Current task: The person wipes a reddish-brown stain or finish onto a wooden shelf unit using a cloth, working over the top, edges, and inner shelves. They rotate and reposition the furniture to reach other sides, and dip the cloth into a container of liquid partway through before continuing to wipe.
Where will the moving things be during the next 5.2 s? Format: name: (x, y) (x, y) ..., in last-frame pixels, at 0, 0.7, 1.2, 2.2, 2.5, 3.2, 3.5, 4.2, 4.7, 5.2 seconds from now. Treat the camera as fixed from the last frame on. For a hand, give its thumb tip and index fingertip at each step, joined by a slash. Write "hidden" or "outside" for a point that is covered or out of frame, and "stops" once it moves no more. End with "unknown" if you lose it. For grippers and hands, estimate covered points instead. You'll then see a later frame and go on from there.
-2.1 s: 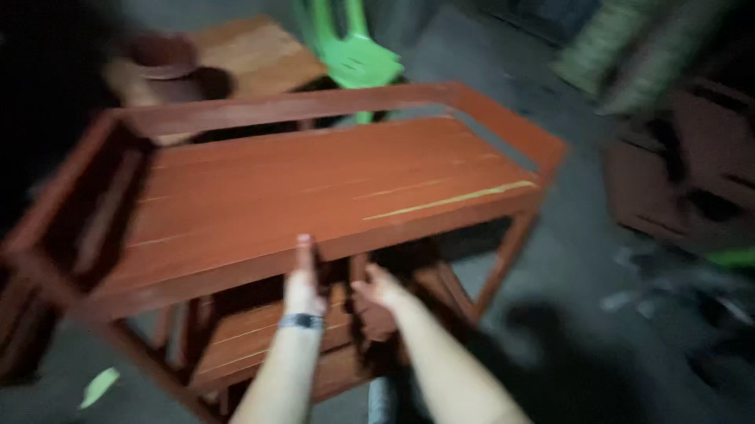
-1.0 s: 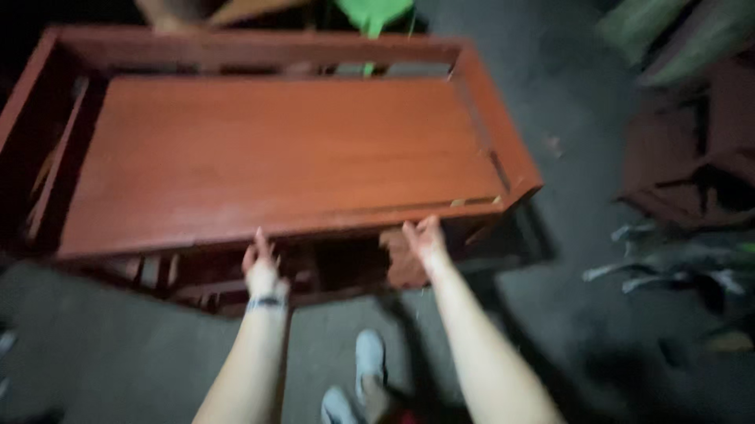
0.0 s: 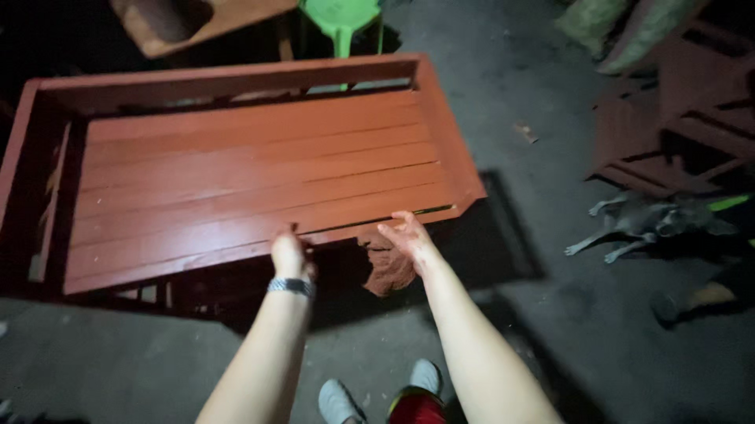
reddish-brown wooden shelf unit: (242, 200) (297, 180) stops
brown stained cloth: (386, 261) (553, 195) (568, 128) (457, 0) outside outside outside (147, 28) (141, 19) outside
brown-stained plastic container: (169, 15) (169, 15) (169, 15) (169, 15) (169, 15) (169, 15) (169, 15) (137, 35) (144, 36) outside
left hand: (287, 218)/(295, 220) (533, 171)/(546, 168) (542, 106)/(545, 98) outside outside outside outside (123, 20)/(127, 39) (119, 15)/(120, 32) outside/(136, 1)
right hand: (375, 225)/(390, 210) (562, 179)/(578, 149) (582, 136)/(584, 124) outside outside outside outside/(189, 0) (163, 42)/(178, 48) (164, 45)/(170, 58) (185, 2)/(188, 13)

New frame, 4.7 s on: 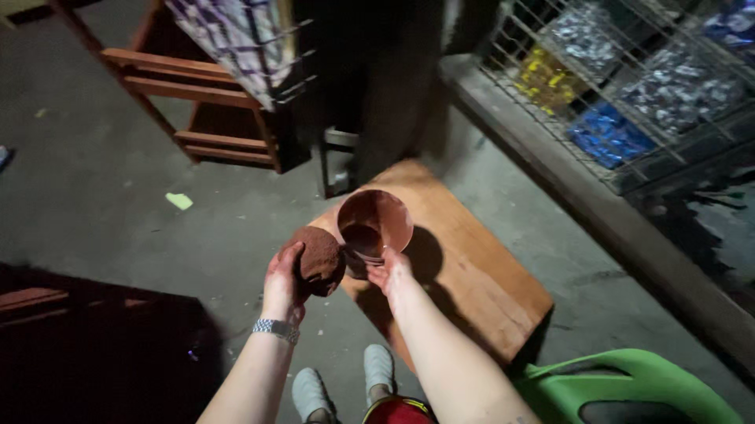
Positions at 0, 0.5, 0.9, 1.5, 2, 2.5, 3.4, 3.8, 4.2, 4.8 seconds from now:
brown stained cloth: (317, 260) (401, 249) (401, 241) (315, 259) outside outside hidden hidden outside outside
brown-stained plastic container: (374, 230) (471, 228) (483, 215) (484, 232) stops
left hand: (296, 245)/(298, 239) (388, 231)/(388, 229) (386, 227)/(387, 223) (294, 258)/(297, 247) outside outside unknown
right hand: (385, 244)/(380, 248) (471, 249)/(463, 251) (483, 232)/(470, 235) (328, 254)/(322, 233) outside outside unknown

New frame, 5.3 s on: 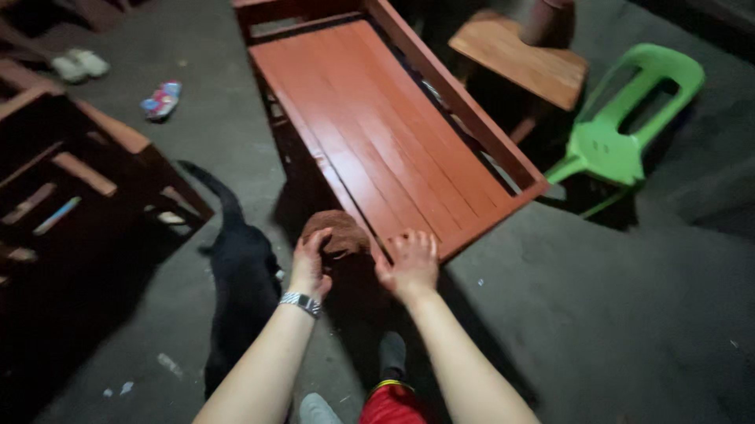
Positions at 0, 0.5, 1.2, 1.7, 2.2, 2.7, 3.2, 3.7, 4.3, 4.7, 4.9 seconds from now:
reddish-brown wooden shelf unit: (377, 159) (387, 155) (426, 156) (428, 141) (430, 147) (434, 148) (433, 138) stops
brown stained cloth: (336, 234) (338, 227) (378, 229) (392, 218) (399, 197) (408, 197) (423, 181) (423, 185) (418, 203) (426, 217) (431, 226)
left hand: (327, 230)/(324, 222) (329, 220)/(325, 212) (371, 221)/(368, 215) (384, 209)/(382, 208) (394, 185)/(392, 187) (404, 187)/(402, 187) (418, 166)/(417, 170) (420, 173)/(420, 162) (424, 179)/(427, 175) (433, 194)/(441, 194) (431, 203)/(441, 197)
right hand: (382, 260)/(395, 237) (424, 243)/(425, 218) (563, 163)/(598, 152) (565, 177)/(575, 181) (578, 181)/(588, 175) (592, 183)/(597, 178) (496, 193)/(501, 184) (430, 189)/(429, 190) (444, 214)/(430, 212) (441, 231)/(428, 223) (451, 240)/(445, 235)

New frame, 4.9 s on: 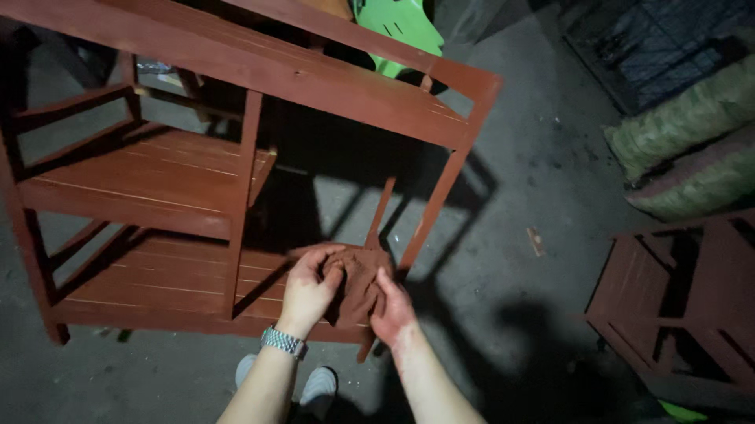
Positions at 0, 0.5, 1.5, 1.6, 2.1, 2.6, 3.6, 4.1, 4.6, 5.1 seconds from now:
brown stained cloth: (354, 284) (449, 217) (407, 198) (401, 211) (372, 262) (407, 174) (359, 288) (374, 260) (394, 203) (413, 194)
left hand: (338, 271)/(340, 250) (406, 227)/(400, 223) (388, 220)/(384, 213) (385, 231)/(380, 218) (361, 269)/(358, 257) (362, 258)/(359, 250) (348, 312)/(346, 308) (366, 284)/(363, 279) (378, 249)/(375, 244) (416, 241)/(394, 222)
right hand: (381, 272)/(365, 264) (477, 223)/(470, 211) (400, 180)/(418, 168) (395, 199)/(415, 189) (404, 238)/(390, 231) (414, 145)/(443, 134) (362, 282)/(366, 271) (375, 236)/(396, 219) (423, 169)/(437, 150) (443, 192)/(439, 164)

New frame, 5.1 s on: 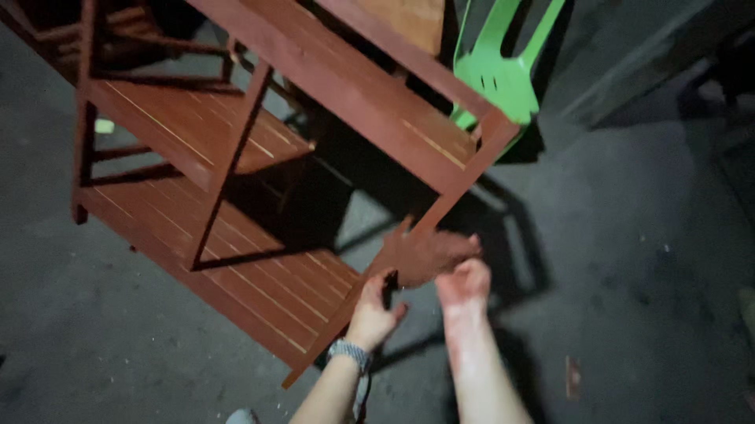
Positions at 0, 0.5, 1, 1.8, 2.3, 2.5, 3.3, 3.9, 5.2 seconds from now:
brown stained cloth: (425, 253) (375, 246) (259, 249) (199, 201) (287, 171) (287, 156) (296, 157) (264, 203) (272, 140)
left hand: (403, 304)/(389, 272) (333, 256)/(339, 243) (215, 228)/(235, 215) (124, 184)/(139, 164) (211, 153)/(226, 143) (234, 157)/(247, 143) (276, 138)/(291, 130) (243, 189)/(254, 188) (226, 99)/(245, 98)
right hand: (460, 266)/(472, 235) (433, 259)/(437, 229) (309, 252)/(275, 246) (274, 215)/(295, 185) (354, 190)/(366, 179) (357, 155)/(353, 138) (322, 152)/(349, 162) (277, 203)/(301, 209) (327, 152)/(351, 158)

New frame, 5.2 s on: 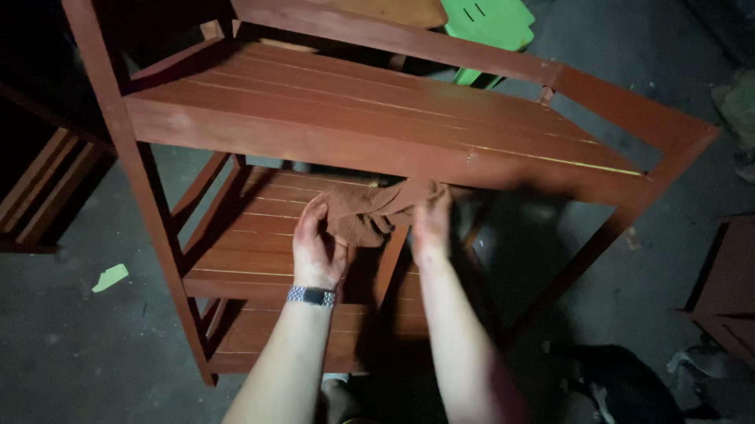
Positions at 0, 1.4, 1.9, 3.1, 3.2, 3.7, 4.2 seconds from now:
brown stained cloth: (372, 212) (407, 199) (352, 265) (211, 206) (210, 237) (212, 256) (238, 215)
left hand: (318, 206)/(327, 189) (388, 209)/(392, 197) (306, 251)/(319, 241) (140, 229)/(155, 216) (170, 252)/(186, 240) (155, 244)/(174, 232) (187, 220)/(188, 180)
right hand: (423, 189)/(439, 178) (412, 163)/(408, 158) (419, 257)/(420, 247) (211, 200)/(267, 179) (203, 242)/(264, 219) (252, 245)/(304, 239) (262, 226)/(284, 206)

